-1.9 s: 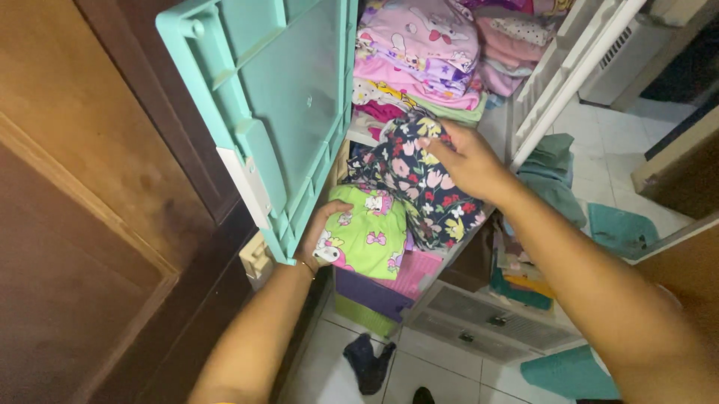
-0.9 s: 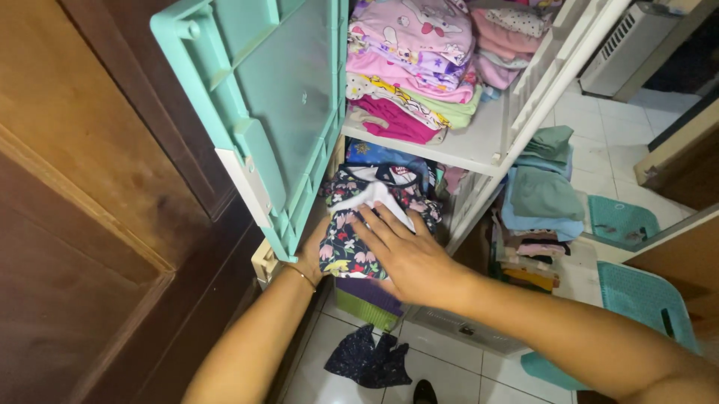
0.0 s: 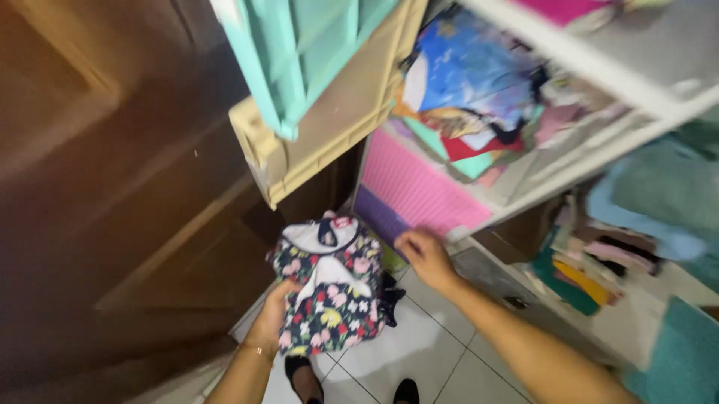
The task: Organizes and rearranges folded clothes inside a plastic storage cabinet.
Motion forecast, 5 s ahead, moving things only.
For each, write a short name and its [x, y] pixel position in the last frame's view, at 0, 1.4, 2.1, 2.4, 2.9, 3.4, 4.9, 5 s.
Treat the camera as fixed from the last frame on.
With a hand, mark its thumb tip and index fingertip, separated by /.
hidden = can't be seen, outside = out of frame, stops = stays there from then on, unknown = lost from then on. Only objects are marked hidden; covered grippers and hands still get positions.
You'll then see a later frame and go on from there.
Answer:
stack of clothes with dark floral top: [331, 286] [299, 307] outside outside outside hidden outside outside
navy unicorn-print dress: [390, 301] [375, 282] outside outside hidden hidden hidden hidden
left hand: [301, 286]/[318, 283] [301, 297]/[320, 287] outside/[688, 4] outside outside unknown
right hand: [402, 244]/[400, 246] [403, 290]/[379, 264] unknown

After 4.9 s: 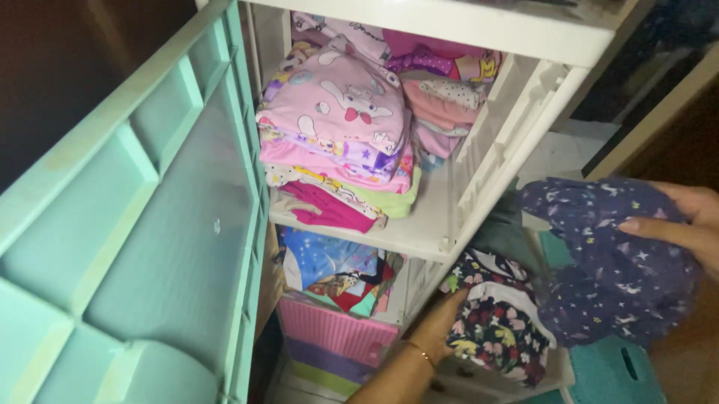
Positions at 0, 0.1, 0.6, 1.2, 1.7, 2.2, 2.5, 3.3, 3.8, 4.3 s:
stack of clothes with dark floral top: [497, 316] [511, 289] [508, 257] hidden hidden [509, 358] stops
navy unicorn-print dress: [612, 260] [629, 256] [602, 269] [531, 306] [431, 344] [379, 362] [401, 403] outside outside outside
left hand: [418, 284]/[426, 284] [438, 268]/[444, 267] [483, 242]/[482, 239] [510, 283]/[528, 284] [373, 328]/[404, 300] [317, 328]/[320, 316] [325, 356]/[332, 348] outside/[405, 368] outside outside
right hand: [619, 228]/[612, 205] [635, 225]/[630, 205] [610, 234]/[609, 222] [552, 268]/[522, 232] [444, 324]/[419, 267] [426, 330]/[406, 269] [435, 314]/[449, 294] [409, 329]/[416, 316] [455, 374]/[431, 332] [438, 288]/[434, 255]

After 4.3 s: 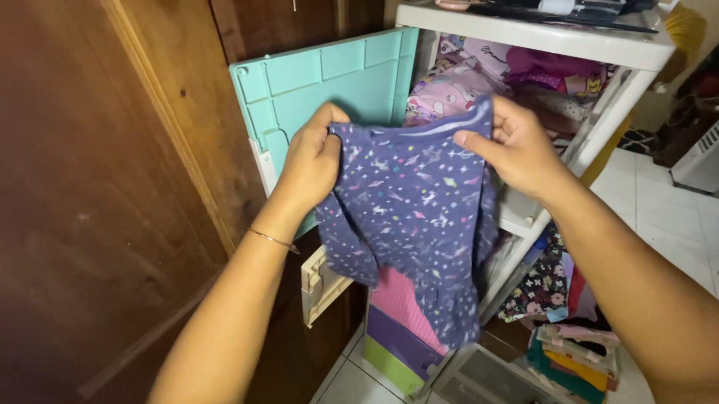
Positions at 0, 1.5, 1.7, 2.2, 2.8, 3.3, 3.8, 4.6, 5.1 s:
navy unicorn-print dress: [410, 213] [378, 235] [379, 223] [401, 225] [380, 253] [407, 213] [457, 59] [430, 75] [430, 75]
left hand: [336, 139]/[344, 130] [363, 153]/[391, 146] [375, 185]/[395, 139] [361, 224]/[373, 247] [369, 238]/[421, 244] [372, 206]/[422, 198] [420, 52]/[453, 39] [405, 230]/[411, 227] [420, 236]/[430, 241]
right hand: [462, 139]/[464, 123] [442, 190]/[439, 171] [434, 188]/[410, 166] [411, 183]/[410, 191] [386, 231]/[386, 230] [442, 277]/[414, 232] [515, 102]/[487, 73] [437, 239]/[438, 236] [435, 234]/[435, 236]

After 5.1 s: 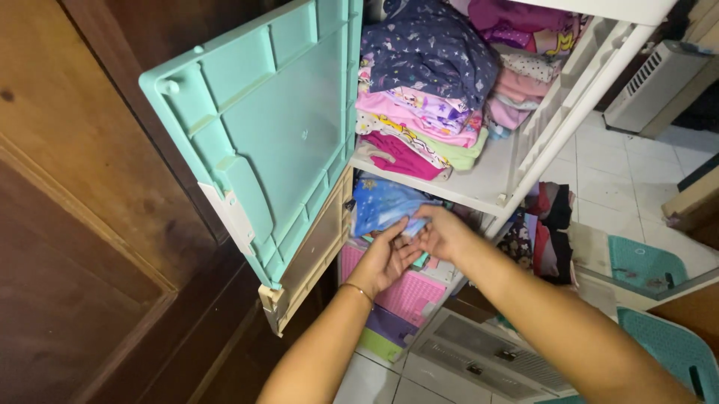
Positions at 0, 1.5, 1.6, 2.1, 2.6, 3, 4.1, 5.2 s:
bright blue printed garment: [388, 205] [456, 227] [475, 210] [567, 37] [475, 15] [428, 37] [451, 77] [451, 77]
stack of clothes with black ROCK shirt: hidden hidden hidden [498, 228] [498, 228] [498, 228] [498, 228] [396, 206]
left hand: [403, 222]/[414, 226] [443, 229]/[454, 201] [449, 198]/[478, 179] [484, 9]/outside [427, 14]/[407, 2] [453, 112]/[415, 78] [420, 246]/[422, 241] [424, 252]/[427, 245]
right hand: [416, 213]/[416, 215] [474, 199]/[463, 187] [486, 186]/[498, 159] [545, 130]/[579, 56] [493, 88]/[488, 49] [422, 55]/[425, 9] [447, 172]/[435, 166] [433, 189]/[434, 191]

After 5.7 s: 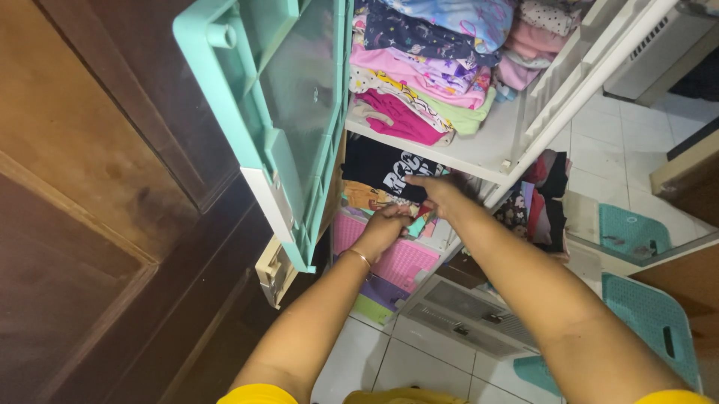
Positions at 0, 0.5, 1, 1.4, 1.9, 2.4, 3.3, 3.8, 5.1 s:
stack of clothes with black ROCK shirt: [391, 174] [379, 168] [387, 173] [397, 172] [418, 164] [411, 159] [382, 145] [380, 171] [419, 315]
left hand: [411, 221]/[414, 215] [401, 196]/[412, 206] [391, 182]/[388, 189] [378, 172]/[373, 184] [388, 154]/[390, 160] [380, 160]/[368, 160] [369, 177]/[361, 169] [359, 191]/[373, 219] [358, 278]/[366, 281]
right hand: [405, 180]/[412, 178] [414, 163]/[422, 160] [430, 158]/[432, 159] [426, 168]/[432, 170] [431, 165]/[430, 165] [431, 183]/[429, 183] [412, 174]/[420, 168] [406, 167]/[408, 166] [433, 171]/[432, 169]

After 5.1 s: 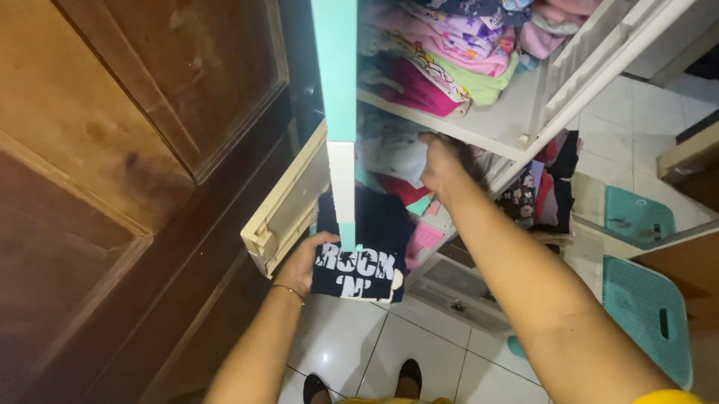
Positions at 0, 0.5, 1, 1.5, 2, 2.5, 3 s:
stack of clothes with black ROCK shirt: [362, 247] [368, 254] [368, 263] [349, 236] [353, 247] [367, 276] [385, 256]
pale blue folded garment: [395, 155] [395, 155] [395, 155] [395, 155] [383, 151] [354, 234] [362, 220]
mint green cabinet door: [339, 112] [339, 112] [210, 60] [190, 43] stops
left hand: [336, 238]/[345, 242] [343, 246]/[354, 248] [346, 241]/[357, 241] [325, 228]/[335, 237] [331, 241]/[345, 245] [339, 230]/[357, 228] [331, 214]/[350, 205]
right hand: [419, 133]/[419, 132] [405, 156]/[423, 159] [277, 186]/[283, 139] [397, 149]/[403, 148] [416, 142]/[414, 141] [389, 228]/[375, 220] outside

